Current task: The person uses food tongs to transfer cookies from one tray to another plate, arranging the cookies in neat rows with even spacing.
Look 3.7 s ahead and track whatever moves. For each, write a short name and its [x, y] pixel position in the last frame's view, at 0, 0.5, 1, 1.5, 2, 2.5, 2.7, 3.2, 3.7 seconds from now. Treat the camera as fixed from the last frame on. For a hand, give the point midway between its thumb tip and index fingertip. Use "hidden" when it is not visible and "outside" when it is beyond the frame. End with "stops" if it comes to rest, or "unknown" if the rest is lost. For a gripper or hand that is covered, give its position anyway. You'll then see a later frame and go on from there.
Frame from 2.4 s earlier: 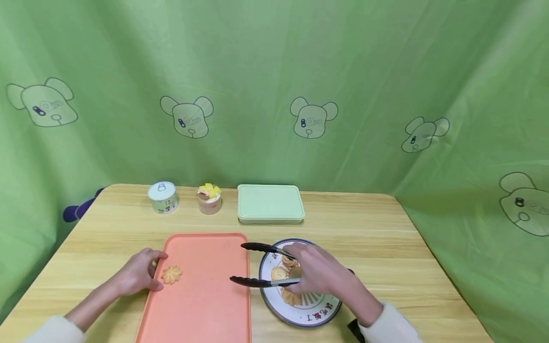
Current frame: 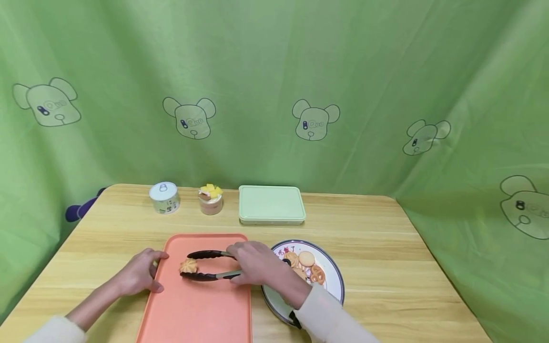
black and steel food tongs: [225, 266] [251, 262] [290, 267] [332, 283] [353, 301] [355, 309] [356, 306] [359, 275] [364, 258]
flower-shaped swirl cookie: [189, 267] [210, 259] [248, 258] [289, 269] [312, 284] [312, 294] stops
right hand: [245, 267] [269, 262] [309, 268] [351, 283] [374, 305] [374, 313] [373, 308] [372, 276] [374, 253]

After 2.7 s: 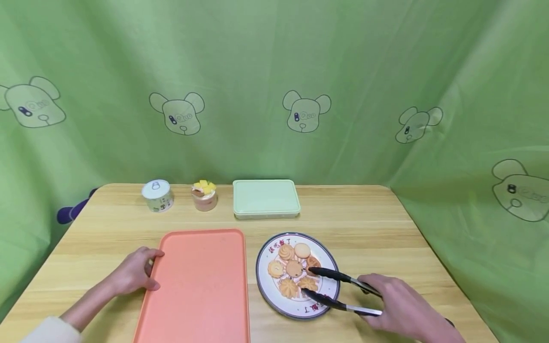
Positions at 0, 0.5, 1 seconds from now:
black and steel food tongs: [352, 294] [354, 264] [359, 248]
right hand: [369, 296] [367, 265] [369, 242]

